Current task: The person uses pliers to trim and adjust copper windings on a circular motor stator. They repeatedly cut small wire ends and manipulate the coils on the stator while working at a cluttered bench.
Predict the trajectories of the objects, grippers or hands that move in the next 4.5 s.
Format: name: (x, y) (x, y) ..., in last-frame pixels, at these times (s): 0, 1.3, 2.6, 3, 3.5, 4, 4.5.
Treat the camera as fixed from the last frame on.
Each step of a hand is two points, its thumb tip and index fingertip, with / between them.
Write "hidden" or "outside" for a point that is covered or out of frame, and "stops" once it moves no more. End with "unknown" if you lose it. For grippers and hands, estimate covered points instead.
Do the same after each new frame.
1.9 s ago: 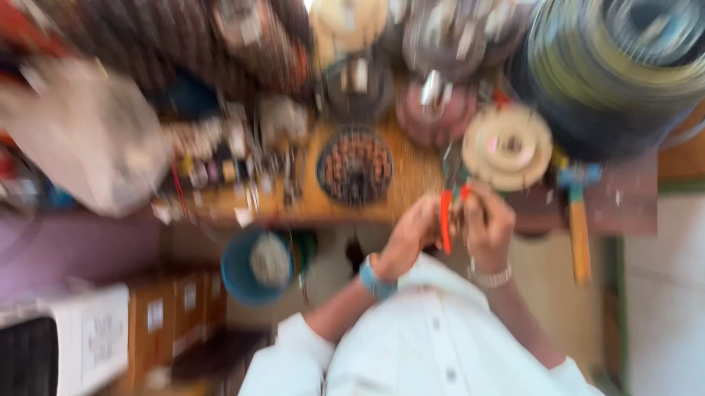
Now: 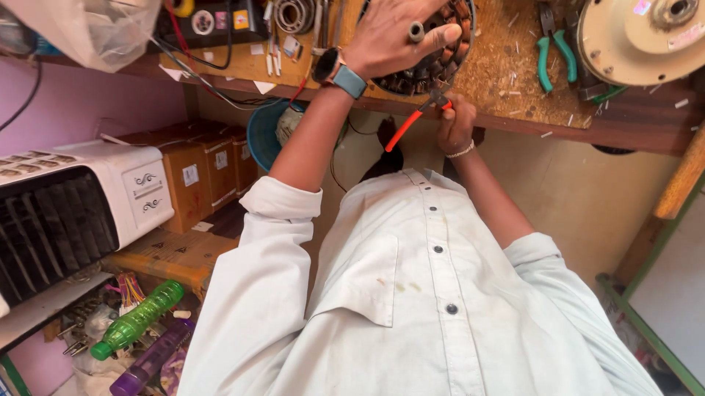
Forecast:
red-handled cutting pliers: (433, 105) (425, 109) (453, 123) (545, 138) (582, 99) (550, 100) (596, 103)
circular motor stator with copper coils: (419, 38) (406, 31) (390, 33) (398, 31) (399, 36) (403, 42) (403, 46)
left hand: (452, 35)/outside (383, 122)/(378, 129) (396, 101)/(391, 78) (411, 88)/(404, 75) (412, 95)/(407, 80) (412, 94)/(407, 81) (404, 100)/(404, 81)
right hand: (449, 109)/(447, 101) (433, 136)/(417, 116) (443, 140)/(441, 128) (532, 131)/(515, 133) (561, 101)/(543, 101) (537, 107)/(536, 97) (575, 104)/(565, 97)

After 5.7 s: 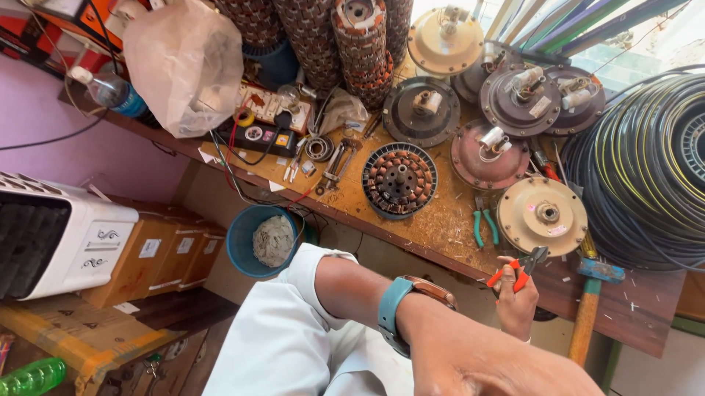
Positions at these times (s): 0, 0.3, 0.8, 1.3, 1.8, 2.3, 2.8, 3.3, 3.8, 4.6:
red-handled cutting pliers: (520, 271) (539, 278) (574, 296) (573, 297) (543, 267) (494, 246) (463, 243) (485, 235) (418, 236) (410, 234)
left hand: outside outside outside outside (444, 248)/(437, 241) (449, 254)/(462, 260) (425, 241)/(435, 257) (320, 213)/(359, 204) (384, 171)/(398, 155) (421, 179)/(418, 166)
right hand: (508, 266)/(501, 259) (527, 270)/(518, 264) (564, 282)/(549, 273) (559, 286)/(547, 280) (552, 276)/(522, 256) (507, 254)/(479, 242) (493, 256)/(487, 245) (507, 254)/(498, 241) (444, 247)/(433, 236) (429, 242)/(422, 233)

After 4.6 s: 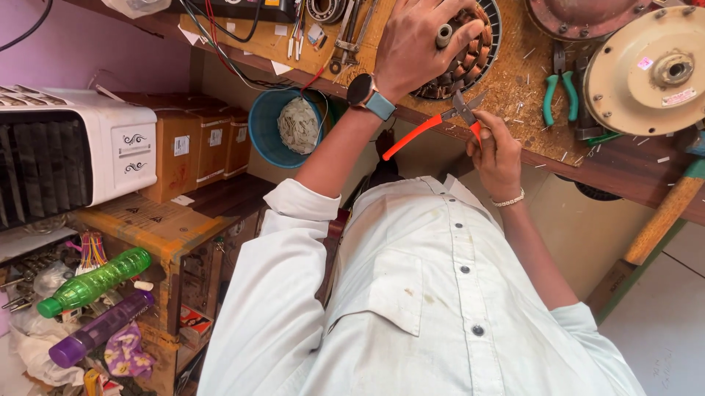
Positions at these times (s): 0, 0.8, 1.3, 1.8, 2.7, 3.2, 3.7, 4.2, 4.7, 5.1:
red-handled cutting pliers: (454, 117) (443, 117) (450, 118) (452, 104) (438, 124) (454, 120) (547, 141) (598, 137) (649, 151) (600, 138)
left hand: (475, 29)/(469, 6) (473, 38)/(456, 5) (479, 33)/(475, 1) (404, 94)/(388, 77) (462, 66)/outside (473, 16)/outside (458, 91)/(454, 67) (457, 88)/(456, 65) (445, 96)/(445, 87) (443, 109)/(444, 81)
right hand: (481, 126)/(471, 113) (466, 118)/(462, 110) (479, 135)/(478, 134) (486, 129)/(471, 121) (433, 140)/(418, 150) (448, 129)/(457, 129) (545, 136)/(512, 143) (593, 129)/(560, 128) (641, 140)/(610, 128) (594, 132)/(574, 125)

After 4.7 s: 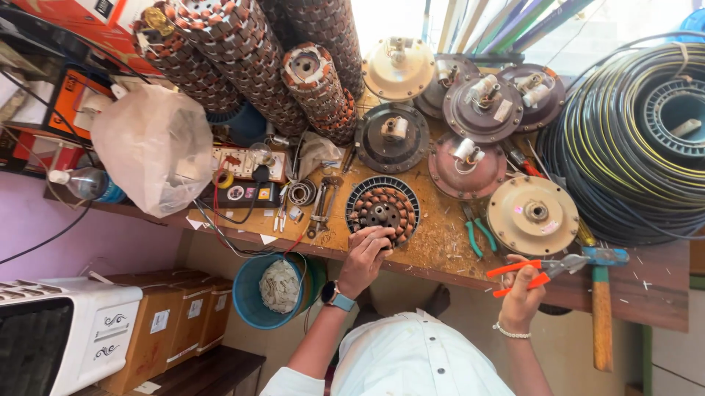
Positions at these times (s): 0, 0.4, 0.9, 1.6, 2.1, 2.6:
red-handled cutting pliers: (540, 272) (509, 267) (595, 286) (497, 293) (495, 276) (450, 261)
left hand: (390, 251)/(388, 245) (390, 259)/(387, 241) (393, 255)/(392, 249) (391, 250)/(387, 248) (399, 273)/(395, 267) (429, 274)/(446, 295)
right hand: (529, 265)/(511, 259) (501, 263)/(490, 259) (639, 292)/(617, 295) (500, 290)/(500, 292) (500, 280)/(500, 278) (455, 267)/(453, 256)

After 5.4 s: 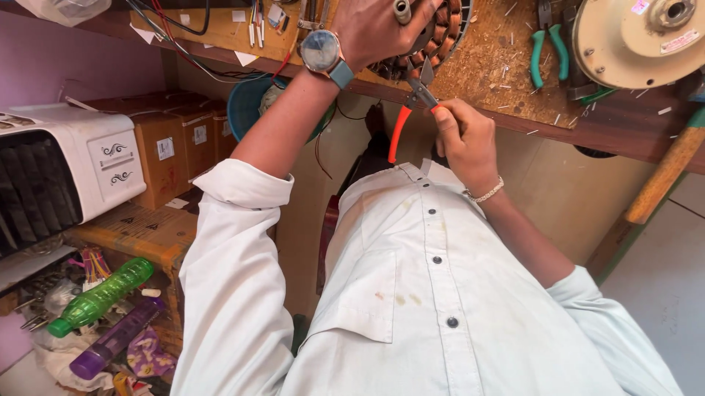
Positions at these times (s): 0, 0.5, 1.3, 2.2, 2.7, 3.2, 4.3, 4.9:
red-handled cutting pliers: (416, 103) (413, 94) (413, 105) (534, 109) (520, 106) (499, 99) (519, 106) (494, 98)
circular motor stator with copper coils: hidden (407, 3) (413, 4) outside (421, 15) (417, 25) (405, 13) (416, 23)
right hand: (438, 107)/(434, 114) (421, 122)/(403, 101) (392, 126)/(395, 128) (527, 100)/(508, 107) (514, 100)/(496, 105) (489, 101)/(489, 104) (509, 114)/(510, 117) (527, 86)/(487, 99)

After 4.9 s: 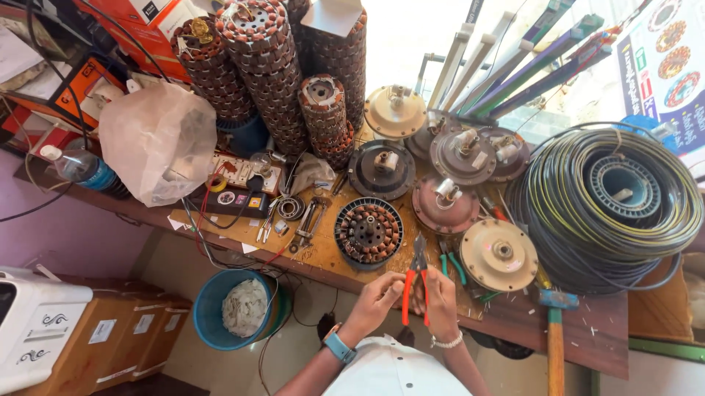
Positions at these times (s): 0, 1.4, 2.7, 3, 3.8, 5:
red-handled cutting pliers: (418, 275) (443, 272) (383, 289) (386, 287) (379, 289) (375, 296)
left hand: (404, 282)/(408, 278) (422, 282)/(428, 305) unknown
right hand: (434, 269)/(414, 278) (455, 289)/(444, 274) (400, 292)/(385, 283) (405, 291)/(387, 287) (394, 297)/(389, 286) (377, 304)/(358, 299)

